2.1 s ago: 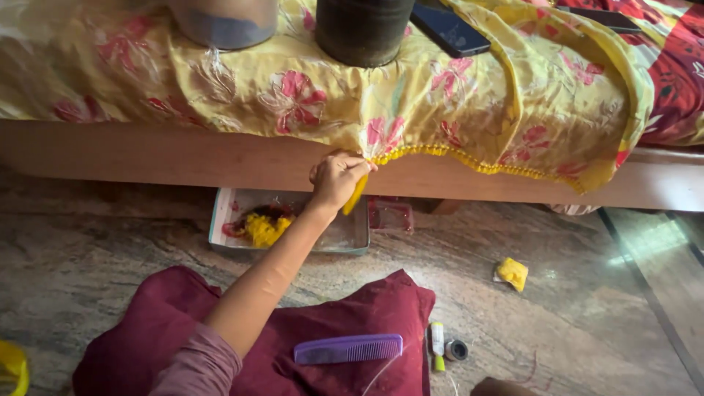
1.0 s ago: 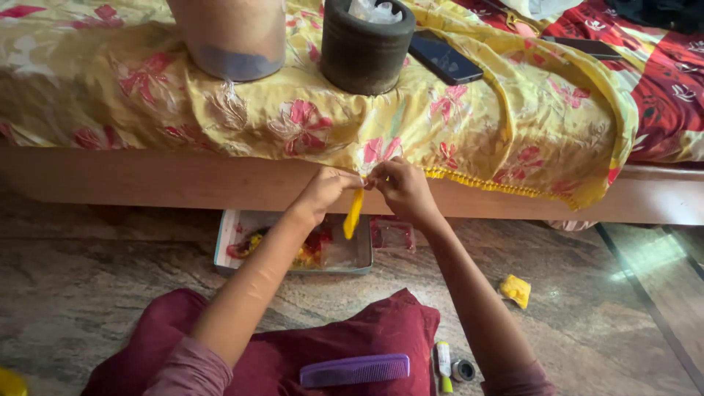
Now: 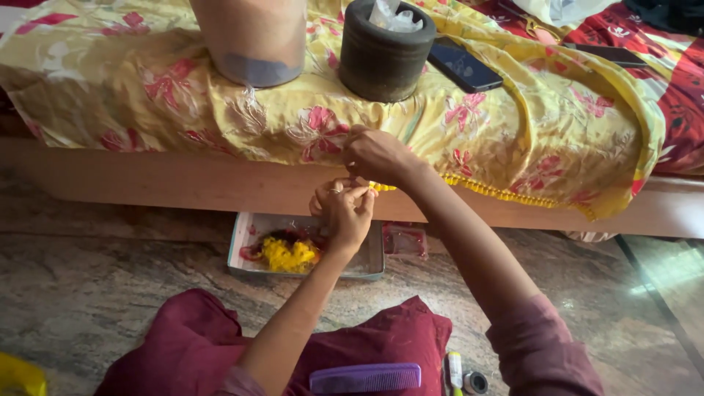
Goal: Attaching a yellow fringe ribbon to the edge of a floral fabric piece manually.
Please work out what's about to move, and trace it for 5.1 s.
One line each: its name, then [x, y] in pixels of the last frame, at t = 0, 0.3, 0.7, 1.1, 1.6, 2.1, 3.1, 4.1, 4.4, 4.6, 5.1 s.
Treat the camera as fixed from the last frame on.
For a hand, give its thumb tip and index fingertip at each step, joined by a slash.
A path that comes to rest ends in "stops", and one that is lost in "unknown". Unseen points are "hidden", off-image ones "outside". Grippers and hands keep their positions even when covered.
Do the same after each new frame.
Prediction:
yellow thread tassel bundle: hidden hidden hidden [364, 221] hidden hidden hidden [363, 227] [367, 207] [370, 193] [374, 221]
right hand: [351, 169]/[356, 169] [349, 165]/[352, 167] [356, 173]/[352, 167] [375, 197]/[371, 183] [397, 187]/[383, 180] [360, 177]/[358, 169] [390, 197]/[383, 193] [374, 195]/[373, 188] [386, 186]/[383, 185] [383, 186]/[382, 185] [393, 177]/[393, 174]

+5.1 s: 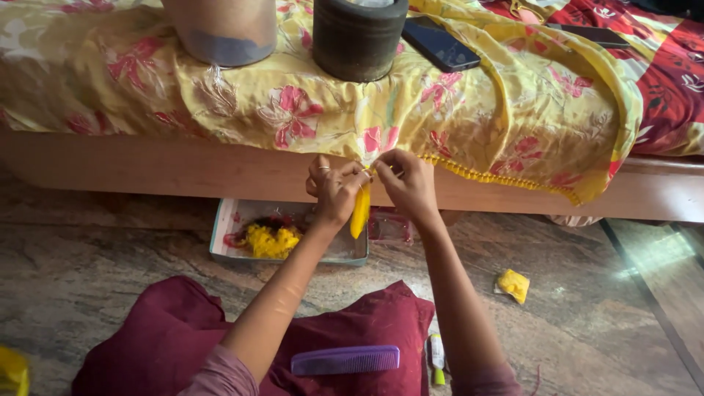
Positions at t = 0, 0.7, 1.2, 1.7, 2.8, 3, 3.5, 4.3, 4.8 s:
left hand: [368, 175]/[368, 182] [373, 189]/[369, 183] [365, 173]/[360, 171] [368, 169]/[365, 167] [358, 164]/[353, 165] [359, 163]/[353, 167] [374, 176]/[372, 169] [371, 167]/[365, 162] [364, 165]/[363, 162]
right hand: [378, 166]/[378, 164] [374, 170]/[369, 173] [380, 182]/[378, 180] [380, 176]/[380, 169] [381, 179]/[380, 177] [382, 180]/[382, 177] [385, 174]/[387, 172] [384, 169]/[383, 160] [375, 173]/[373, 170]

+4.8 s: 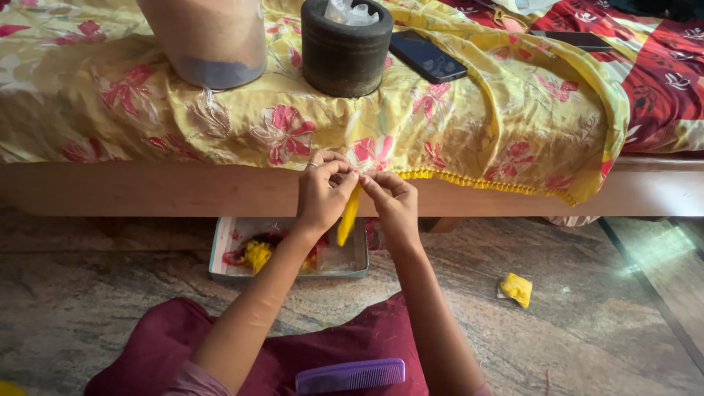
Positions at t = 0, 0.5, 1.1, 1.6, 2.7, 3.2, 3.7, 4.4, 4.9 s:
yellow thread tassel bundle: [349, 215] [363, 208] [346, 217] [353, 219] [346, 216] [337, 219] [342, 213] [348, 196] [344, 211]
black-handled scissors: hidden hidden hidden hidden hidden [392, 272] [393, 253] [403, 270] [419, 271]
left hand: [355, 173]/[353, 171] [352, 163]/[354, 171] [352, 160]/[348, 179] [353, 194]/[349, 177] [344, 176]/[338, 180] [333, 181]/[338, 188] [334, 183]/[337, 187] [340, 180]/[336, 172] [351, 177]/[351, 176]
right hand: [365, 181]/[363, 178] [385, 172]/[386, 172] [363, 174]/[366, 172] [363, 248]/[366, 239] outside [414, 316]/[416, 322] [407, 277]/[411, 289] [418, 306]/[421, 314] [427, 307]/[436, 317]

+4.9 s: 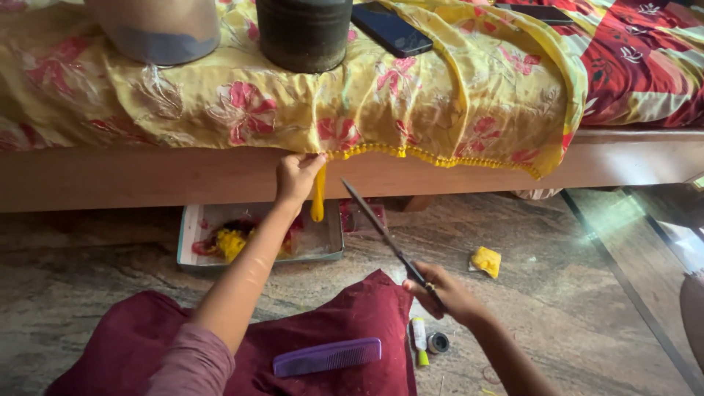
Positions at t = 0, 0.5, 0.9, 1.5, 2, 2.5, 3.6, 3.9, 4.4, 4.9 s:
yellow thread tassel bundle: [319, 192] [324, 200] [316, 211] [311, 213] [314, 209] [318, 201] [319, 205] [315, 224] [365, 298] [365, 295]
black-handled scissors: [396, 247] [417, 208] [413, 195] [399, 186] [399, 188] [400, 188] hidden hidden hidden hidden
left hand: [325, 157]/[325, 156] [328, 161]/[335, 168] [330, 171]/[339, 175] [324, 173]/[335, 176] [324, 173]/[334, 177] [326, 171]/[336, 174] [317, 185]/[326, 188] [289, 186]/[297, 187] [287, 210]/[280, 216] [308, 178]/[302, 180]
right hand: [405, 282]/[414, 291] [429, 247]/[449, 251] [433, 235]/[459, 218] [420, 223]/[437, 205] [418, 223]/[442, 207] [422, 226]/[430, 209] [364, 310]/[368, 296] [337, 279]/[338, 278] [388, 330]/[390, 326] [394, 325]/[391, 317]

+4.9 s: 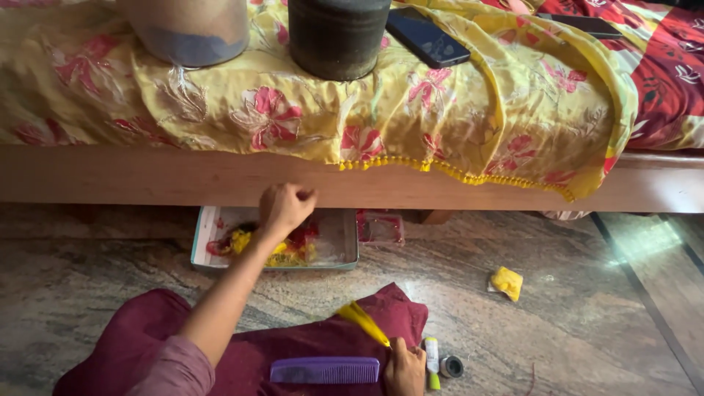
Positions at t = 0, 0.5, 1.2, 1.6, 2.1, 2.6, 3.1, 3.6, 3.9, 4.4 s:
yellow thread tassel bundle: [363, 322] [363, 322] [364, 320] [364, 322] [362, 321] [364, 322] [364, 338] stops
left hand: [313, 191]/[307, 192] [333, 166]/[341, 164] [344, 174]/[343, 171] [346, 170]/[347, 169] [358, 172]/[364, 174] [340, 168]/[348, 165] [344, 172]/[344, 172] [346, 175]/[343, 173] [354, 171]/[351, 160] [346, 161]/[362, 163]
right hand: [393, 352]/[391, 343] [393, 351]/[391, 341] [393, 349]/[390, 340] [393, 349]/[389, 341] [391, 349]/[390, 340] [393, 349]/[390, 341] [384, 332]/[392, 310] [366, 177]/[366, 164] [367, 180]/[374, 166] [382, 266]/[386, 258]

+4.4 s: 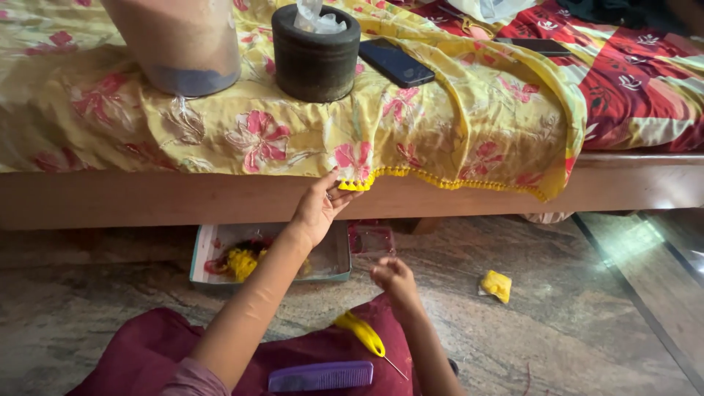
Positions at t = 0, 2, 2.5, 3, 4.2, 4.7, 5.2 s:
yellow thread tassel bundle: [361, 332] [361, 332] [361, 332] [361, 332] hidden [405, 335] [420, 330]
purple comb: [320, 376] [320, 376] [320, 376] [320, 376] [320, 376] outside [377, 389]
yellow floral fabric with fringe: [315, 132] [332, 171] stops
right hand: [376, 270]/[380, 262] [402, 375]/[407, 367] outside [388, 393]/[393, 393] [409, 388]/[416, 378] outside unknown

